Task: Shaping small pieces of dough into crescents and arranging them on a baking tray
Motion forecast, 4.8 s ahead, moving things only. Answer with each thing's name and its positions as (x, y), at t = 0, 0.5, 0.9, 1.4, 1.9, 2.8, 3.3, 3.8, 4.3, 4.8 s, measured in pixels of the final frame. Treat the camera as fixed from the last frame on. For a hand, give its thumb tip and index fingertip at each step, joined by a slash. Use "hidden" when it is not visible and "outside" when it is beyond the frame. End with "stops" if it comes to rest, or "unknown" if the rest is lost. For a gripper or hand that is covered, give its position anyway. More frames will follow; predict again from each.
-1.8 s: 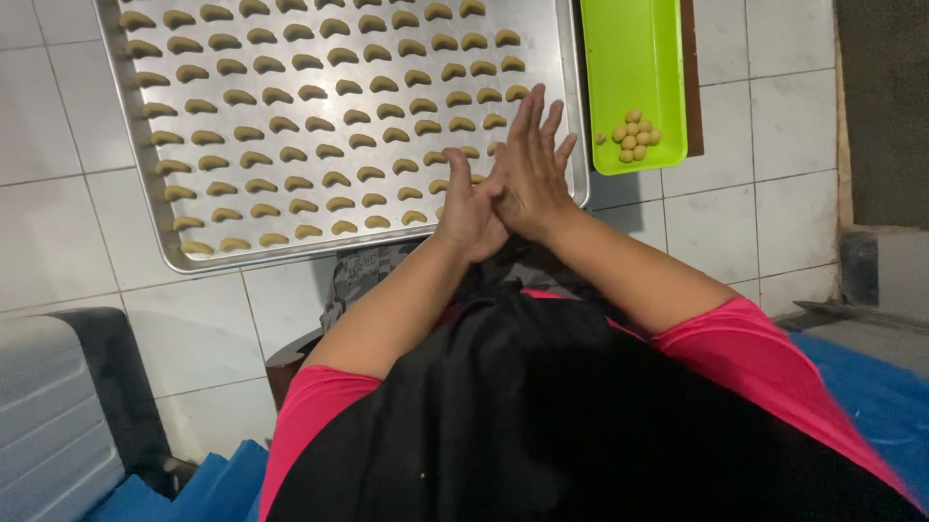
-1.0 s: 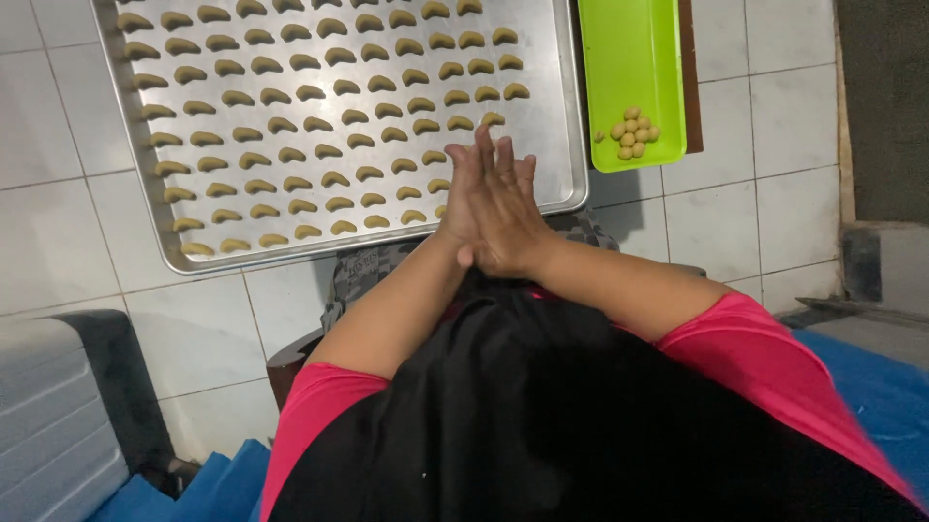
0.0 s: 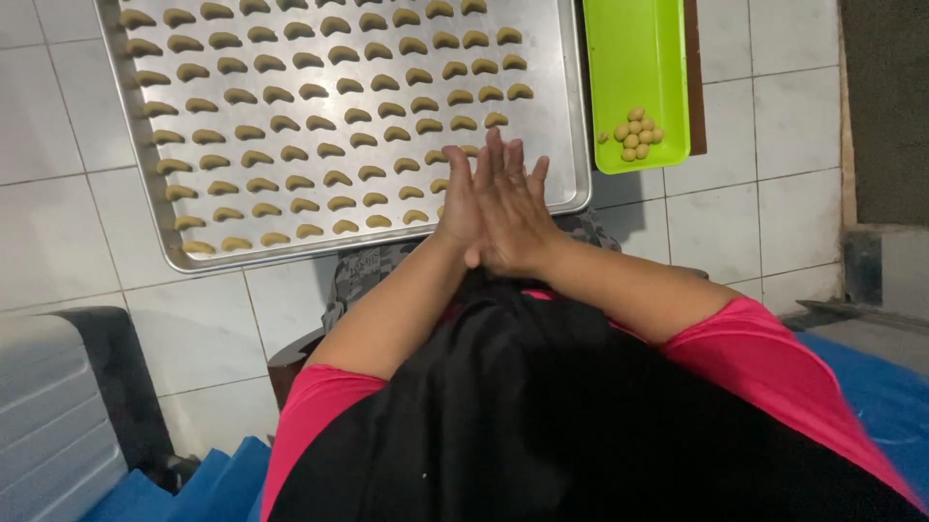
left hand: (441, 149)/(501, 129) (449, 146)/(540, 149) (442, 137)/(530, 132) (426, 148)/(515, 133) (451, 150)/(490, 115) (439, 149)/(524, 137) (438, 140)/(512, 129) (436, 152)/(503, 135) (430, 123)/(519, 122) (435, 154)/(498, 134)
right hand: (463, 261)/(485, 155) (481, 197)/(521, 101) (450, 234)/(485, 137) (485, 192)/(512, 115) (458, 243)/(487, 142) (487, 170)/(522, 101) (458, 268)/(478, 153) (487, 162)/(522, 97) (470, 252)/(488, 144) (477, 166)/(519, 92)

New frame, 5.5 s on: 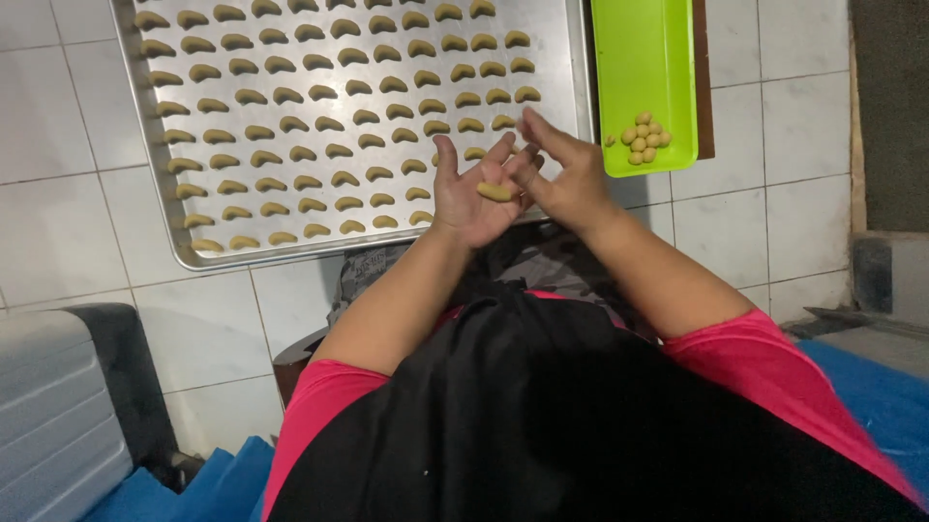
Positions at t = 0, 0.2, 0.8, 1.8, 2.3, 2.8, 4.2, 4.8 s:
small dough piece: (493, 191) (501, 189) hidden (532, 120) stops
left hand: (427, 137)/(513, 132) (438, 141)/(513, 133) (521, 165)/(518, 145) (468, 126)/(464, 120) (466, 125)/(459, 118) (463, 125)/(458, 117) (480, 127)/(474, 120) (488, 113)/(540, 117)
right hand: (506, 170)/(526, 111) (496, 206)/(502, 172) (519, 208)/(515, 209) (525, 132)/(532, 108) (524, 102)/(524, 85) (522, 69)/(526, 54) (641, 94)/(644, 105) (500, 178)/(502, 166)

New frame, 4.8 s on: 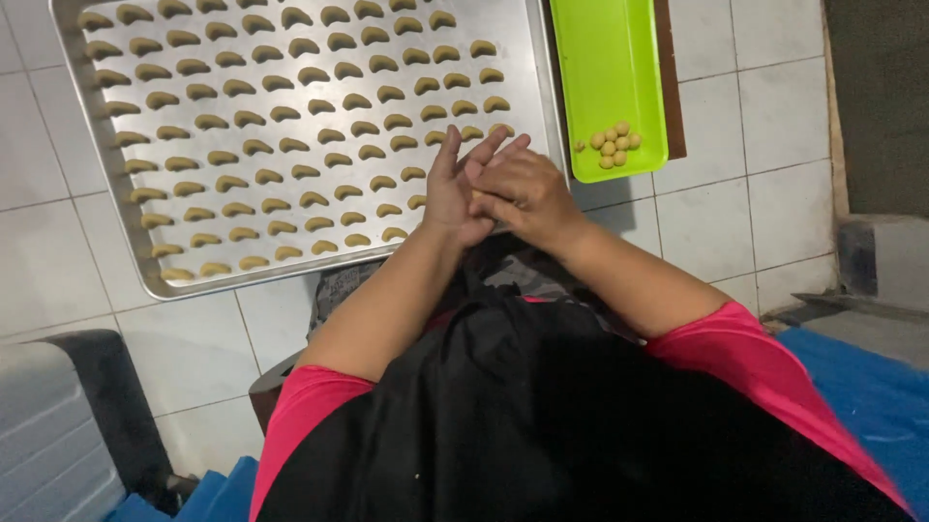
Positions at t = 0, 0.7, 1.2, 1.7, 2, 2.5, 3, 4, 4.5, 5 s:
left hand: (451, 130)/(506, 130) (411, 179)/(490, 143) (423, 170)/(504, 146) (437, 171)/(528, 163) (432, 171)/(519, 165) (402, 172)/(492, 148) (418, 294)/(465, 153) (409, 175)/(505, 162) (412, 174)/(513, 161) (403, 173)/(471, 174)
right hand: (464, 198)/(465, 186) (467, 167)/(513, 114) (445, 312)/(456, 187) (458, 231)/(503, 115) (457, 225)/(506, 113) (441, 258)/(469, 152) (445, 255)/(478, 144) (435, 307)/(448, 182) (461, 218)/(499, 115) (439, 297)/(453, 187)

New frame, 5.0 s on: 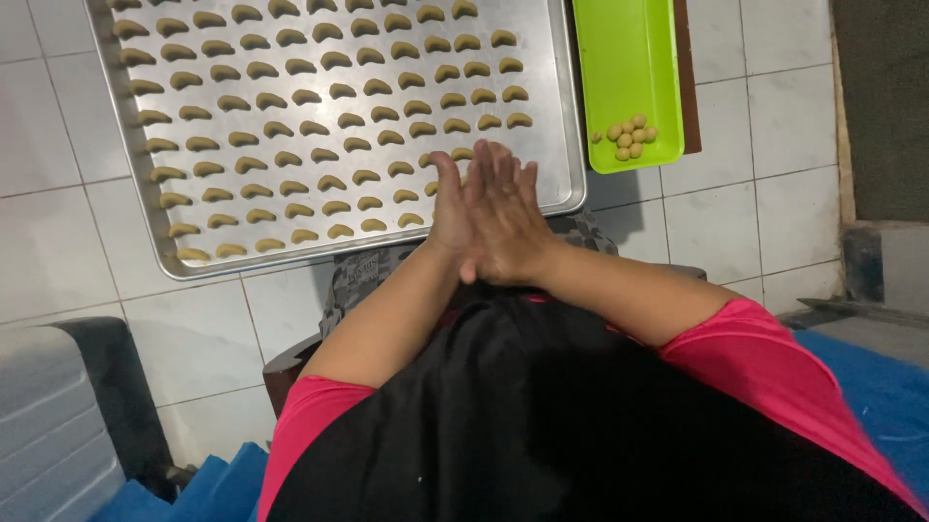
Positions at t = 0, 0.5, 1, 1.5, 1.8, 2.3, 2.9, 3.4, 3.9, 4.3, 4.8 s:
left hand: (426, 152)/(496, 154) (441, 152)/(535, 150) (422, 143)/(511, 136) (457, 168)/(495, 114) (442, 152)/(529, 156) (431, 136)/(520, 152) (434, 149)/(516, 150) (445, 142)/(501, 146) (450, 151)/(507, 152) (448, 160)/(515, 160) (461, 262)/(471, 149)
right hand: (458, 278)/(477, 167) (468, 212)/(511, 102) (459, 253)/(474, 155) (458, 225)/(493, 136) (478, 220)/(485, 118) (462, 191)/(499, 103) (494, 210)/(489, 183) (494, 195)/(486, 179) (481, 218)/(477, 201) (492, 213)/(488, 175) (478, 212)/(510, 114)

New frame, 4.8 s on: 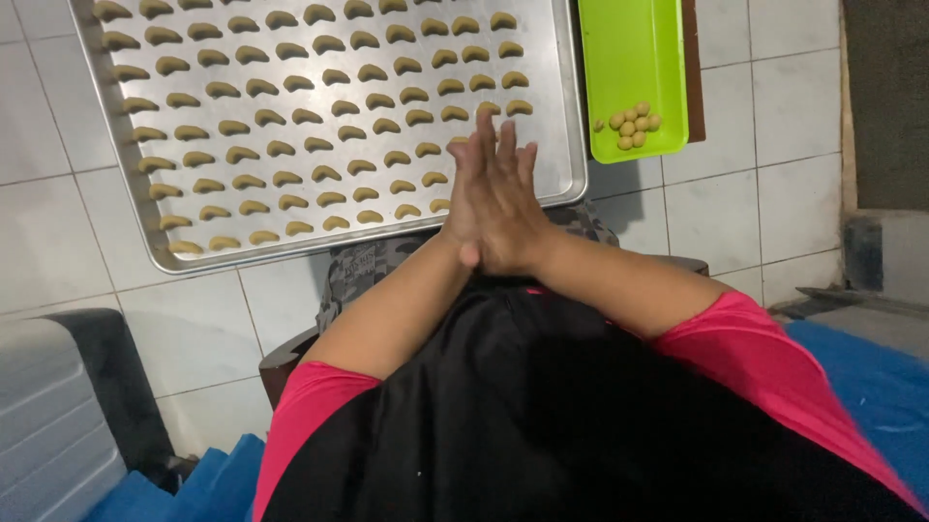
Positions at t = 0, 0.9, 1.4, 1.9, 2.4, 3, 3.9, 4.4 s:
small dough piece: hidden hidden (496, 204) (493, 202) (489, 200) (485, 196) (479, 191) (495, 184)
left hand: (461, 256)/(470, 137) (446, 135)/(537, 135) (420, 143)/(517, 98) (443, 146)/(500, 103) (424, 140)/(534, 130) (431, 151)/(513, 117) (428, 142)/(512, 128) (438, 142)/(518, 126)
right hand: (478, 204)/(510, 100) (462, 205)/(508, 96) (483, 212)/(516, 109) (477, 210)/(508, 111) (503, 188)/(509, 79) (455, 172)/(513, 90) (455, 204)/(493, 95) (485, 203)/(495, 166)

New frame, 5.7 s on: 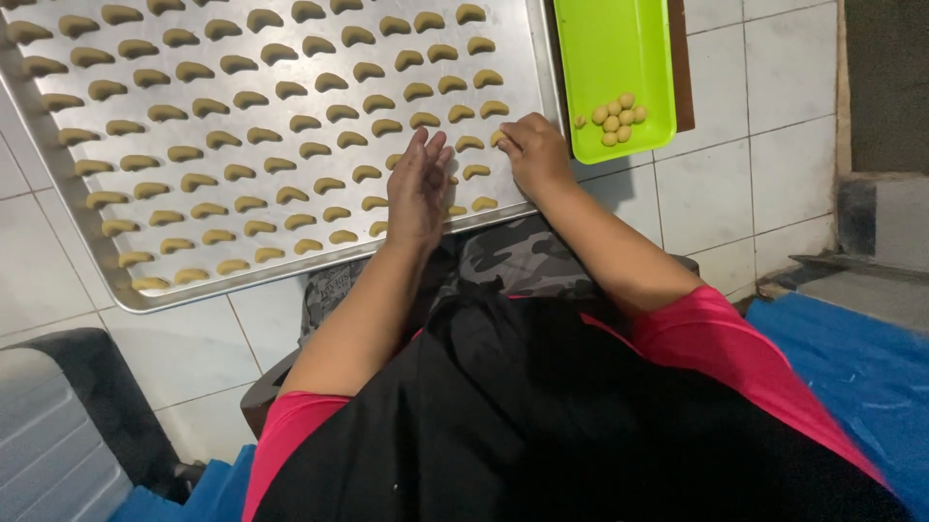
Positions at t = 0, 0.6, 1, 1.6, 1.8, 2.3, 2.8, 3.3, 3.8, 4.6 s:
small dough piece: (599, 115) (599, 115) (586, 111) (564, 104) (469, 191) hidden hidden hidden hidden hidden
left hand: (418, 144)/(420, 128) (431, 147)/(428, 134) (438, 146)/(438, 134) (424, 140)/(455, 129) (439, 132)/(497, 126) (417, 161)/(519, 159) (384, 165)/(492, 121) (436, 312)/(466, 146) (402, 164)/(509, 150) (400, 162)/(473, 148)
right hand: (500, 139)/(501, 126) (538, 125)/(542, 109) (601, 120)/(598, 116) (560, 118)/(561, 79) (457, 205)/(459, 184) (453, 213)/(483, 83) (442, 271)/(468, 143) (452, 253)/(484, 123) (458, 211)/(499, 93) (443, 297)/(456, 177)

